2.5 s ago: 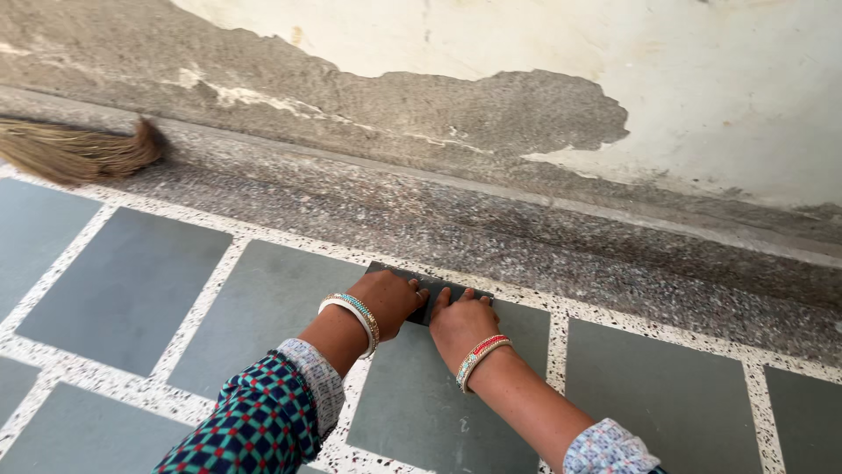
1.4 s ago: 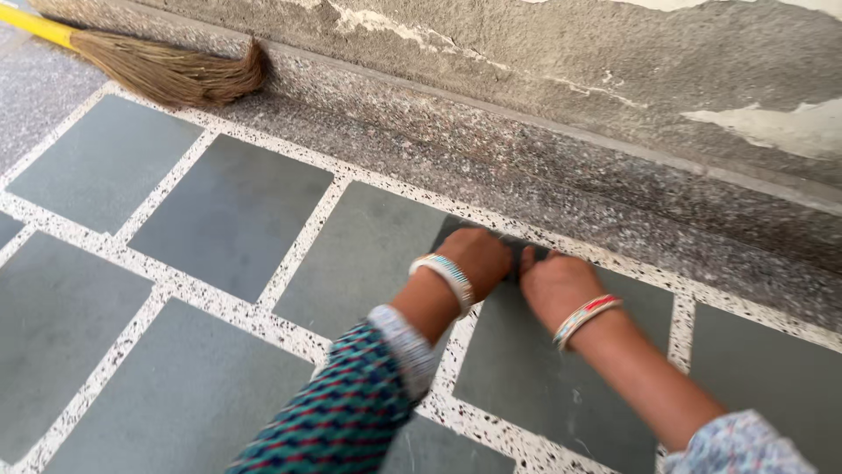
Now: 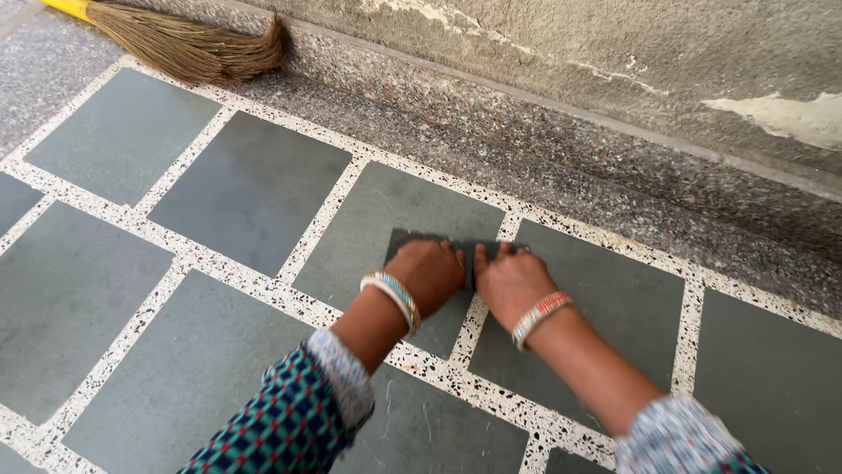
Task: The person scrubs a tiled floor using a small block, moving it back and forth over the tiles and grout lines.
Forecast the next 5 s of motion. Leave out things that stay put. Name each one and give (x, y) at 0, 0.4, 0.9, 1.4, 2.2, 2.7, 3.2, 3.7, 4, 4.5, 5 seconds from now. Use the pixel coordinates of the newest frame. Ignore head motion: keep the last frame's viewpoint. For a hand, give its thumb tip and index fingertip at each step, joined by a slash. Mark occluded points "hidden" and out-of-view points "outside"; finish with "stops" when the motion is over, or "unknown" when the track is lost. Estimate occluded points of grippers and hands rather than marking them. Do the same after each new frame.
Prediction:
dark grey and blue scrubbing block: (460, 263) (443, 270) (412, 274) (401, 294) (378, 295) (349, 357) (332, 312) (337, 403) (323, 372) (320, 402) (313, 366)
left hand: (453, 271)/(449, 260) (426, 282)/(423, 283) (392, 289)/(407, 265) (380, 312)/(393, 286) (355, 314)/(371, 291) (318, 382)/(339, 346) (298, 338)/(323, 303) (303, 440)/(328, 391) (296, 399)/(314, 362) (289, 433)/(311, 388) (282, 393)/(303, 356)
right hand: (494, 274)/(484, 245) (478, 283)/(465, 256) (442, 289)/(430, 258) (434, 303)/(420, 275) (410, 307)/(397, 279) (383, 376)/(366, 337) (364, 323)/(351, 291) (376, 420)/(357, 376) (355, 379)/(340, 345) (359, 411)/(343, 372) (345, 375)/(332, 344)

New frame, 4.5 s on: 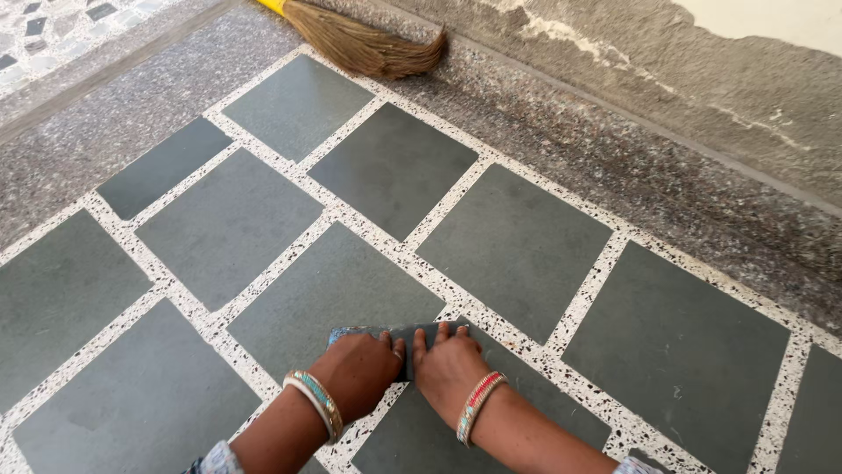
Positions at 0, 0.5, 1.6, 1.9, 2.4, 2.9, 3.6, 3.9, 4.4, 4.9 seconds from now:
dark grey and blue scrubbing block: (403, 350) (399, 318) (373, 313) (438, 365) (435, 330) (451, 336) (511, 293) (589, 266) (632, 268) (635, 243)
left hand: (375, 371)/(396, 337) (372, 336)/(391, 308) (360, 337)/(372, 299) (424, 399)/(435, 350) (422, 350)/(434, 312) (432, 364)/(432, 359) (493, 319)/(517, 287) (566, 298)/(585, 266) (632, 285)/(660, 256) (625, 261)/(635, 234)
right hand: (436, 366)/(424, 329) (427, 332)/(417, 303) (408, 314)/(395, 284) (483, 382)/(465, 341) (468, 345)/(442, 313) (467, 349)/(463, 328) (540, 321)/(523, 283) (617, 299)/(607, 264) (667, 302)/(666, 261) (674, 268)/(667, 239)

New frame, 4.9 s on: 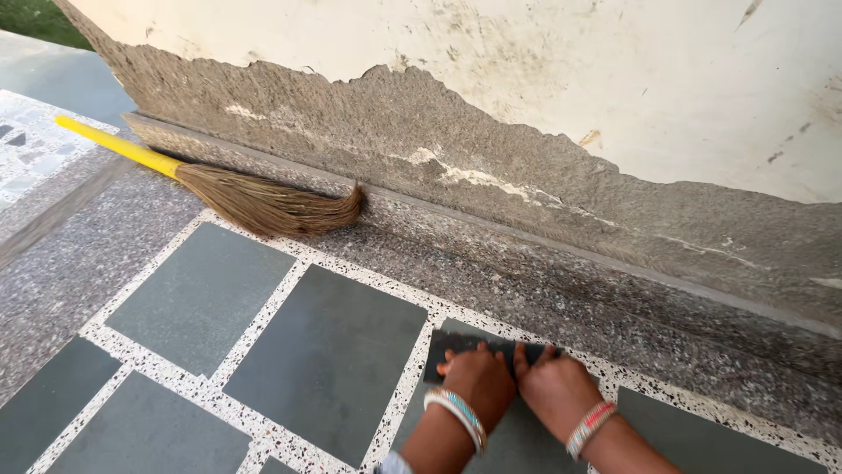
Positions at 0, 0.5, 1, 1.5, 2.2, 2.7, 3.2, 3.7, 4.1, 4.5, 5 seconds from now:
dark grey and blue scrubbing block: (497, 359) (470, 404) (464, 343) (463, 356) (470, 291) (464, 333) (454, 299) (452, 343) (427, 320) (409, 376) (387, 348)
left hand: (491, 382)/(495, 350) (464, 434)/(462, 401) (451, 364)/(453, 334) (448, 380)/(456, 344) (458, 304)/(470, 281) (449, 355)/(465, 326) (446, 316)/(453, 289) (439, 365)/(448, 331) (417, 339)/(432, 313) (401, 392)/(402, 373) (383, 357)/(379, 351)
right hand: (536, 374)/(523, 346) (507, 418)/(492, 382) (498, 354)/(488, 327) (501, 373)/(486, 338) (504, 307)/(496, 281) (502, 357)/(495, 324) (494, 311)/(480, 283) (489, 356)/(477, 322) (468, 330)/(455, 305) (447, 377)/(434, 351) (421, 345)/(404, 321)

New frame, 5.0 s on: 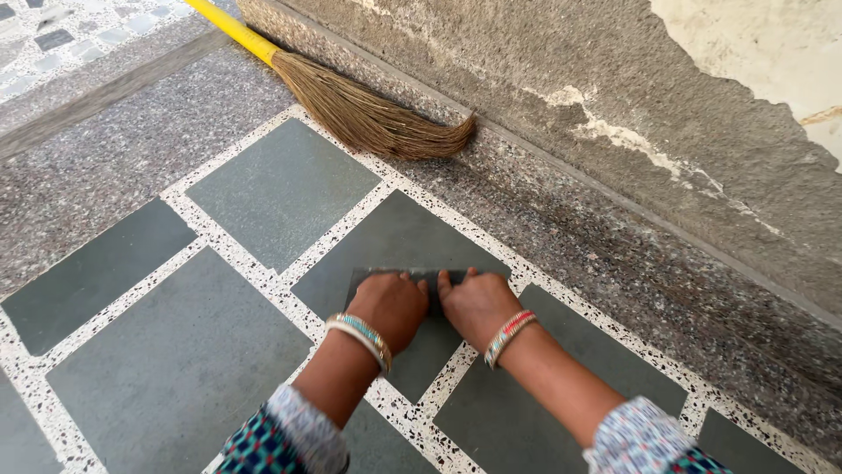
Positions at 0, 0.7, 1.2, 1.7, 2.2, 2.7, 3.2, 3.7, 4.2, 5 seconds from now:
dark grey and blue scrubbing block: (424, 291) (391, 361) (350, 308) (341, 382) (318, 357) (298, 404) (287, 400) (285, 437) (279, 374) (306, 344)
left hand: (418, 298)/(415, 292) (371, 381)/(382, 348) (331, 327)/(348, 300) (337, 396)/(326, 406) (311, 366)/(305, 367) (280, 432)/(292, 394) (275, 414)/(279, 391) (270, 464)/(274, 430) (265, 398)/(270, 361) (301, 365)/(296, 336)
right hand: (457, 297)/(445, 270) (426, 370)/(414, 334) (390, 315)/(379, 287) (386, 380)/(363, 350) (359, 352)/(346, 328) (342, 399)/(323, 370) (326, 391)/(313, 367) (322, 426)/(306, 392) (321, 368)/(299, 340) (344, 330)/(329, 312)

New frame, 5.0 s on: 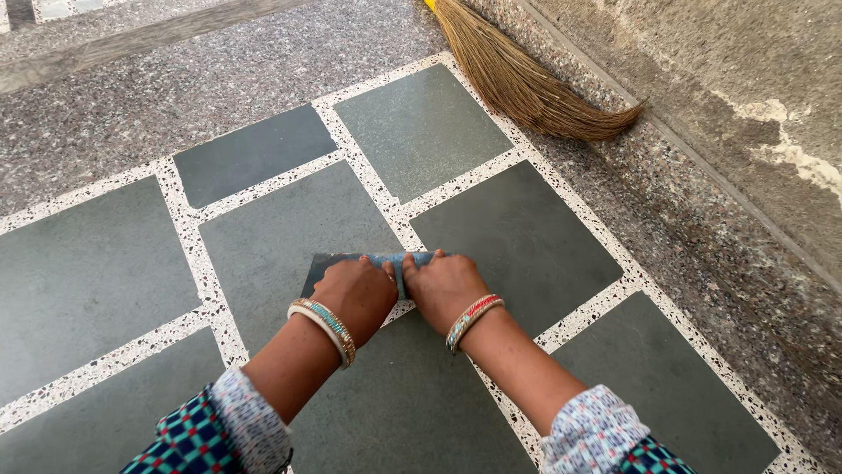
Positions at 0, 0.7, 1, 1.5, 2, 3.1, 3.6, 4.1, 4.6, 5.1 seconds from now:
dark grey and blue scrubbing block: (387, 275) (403, 317) (389, 275) (350, 399) (296, 314) (247, 324) (240, 360) (215, 315) (216, 442) (235, 383)
left hand: (380, 291)/(381, 265) (394, 334)/(401, 301) (390, 283)/(383, 275) (335, 432)/(349, 383) (283, 327)/(293, 300) (231, 346)/(244, 308) (218, 387)/(236, 350) (200, 332)/(215, 299) outside/(210, 423) (235, 393)/(231, 387)
right hand: (424, 276)/(413, 255) (449, 322)/(432, 292) (428, 276)/(417, 250) (404, 409)/(383, 362) (334, 310)/(319, 280) (300, 317)/(280, 290) (294, 357)/(275, 321) (274, 305)/(244, 278) (276, 426)/(253, 390) (286, 359)/(255, 337)

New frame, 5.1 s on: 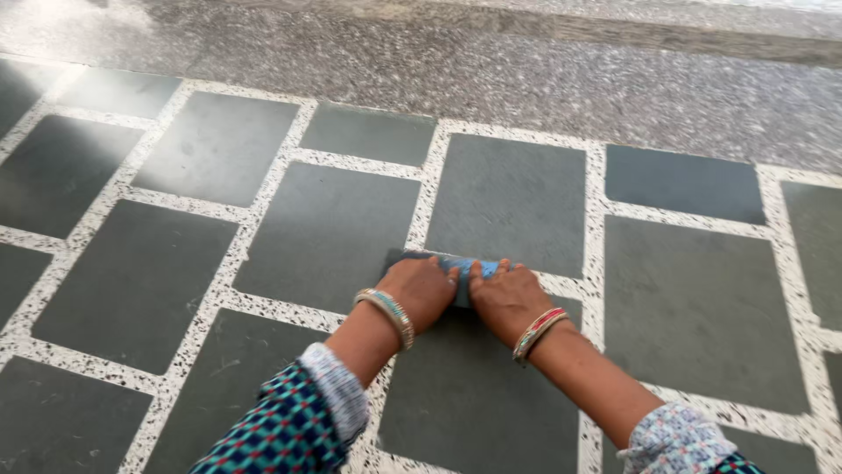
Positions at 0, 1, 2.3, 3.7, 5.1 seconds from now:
dark grey and blue scrubbing block: (450, 278) (378, 248) (446, 251) (442, 271) (507, 210)
left hand: (450, 283)/(444, 279) (365, 251)/(370, 242) (422, 269)/(421, 270) (426, 294)/(422, 293) (487, 225)/(483, 220)
right hand: (489, 287)/(477, 259) (416, 249)/(403, 228) (481, 248)/(457, 227) (488, 273)/(469, 247) (544, 217)/(531, 193)

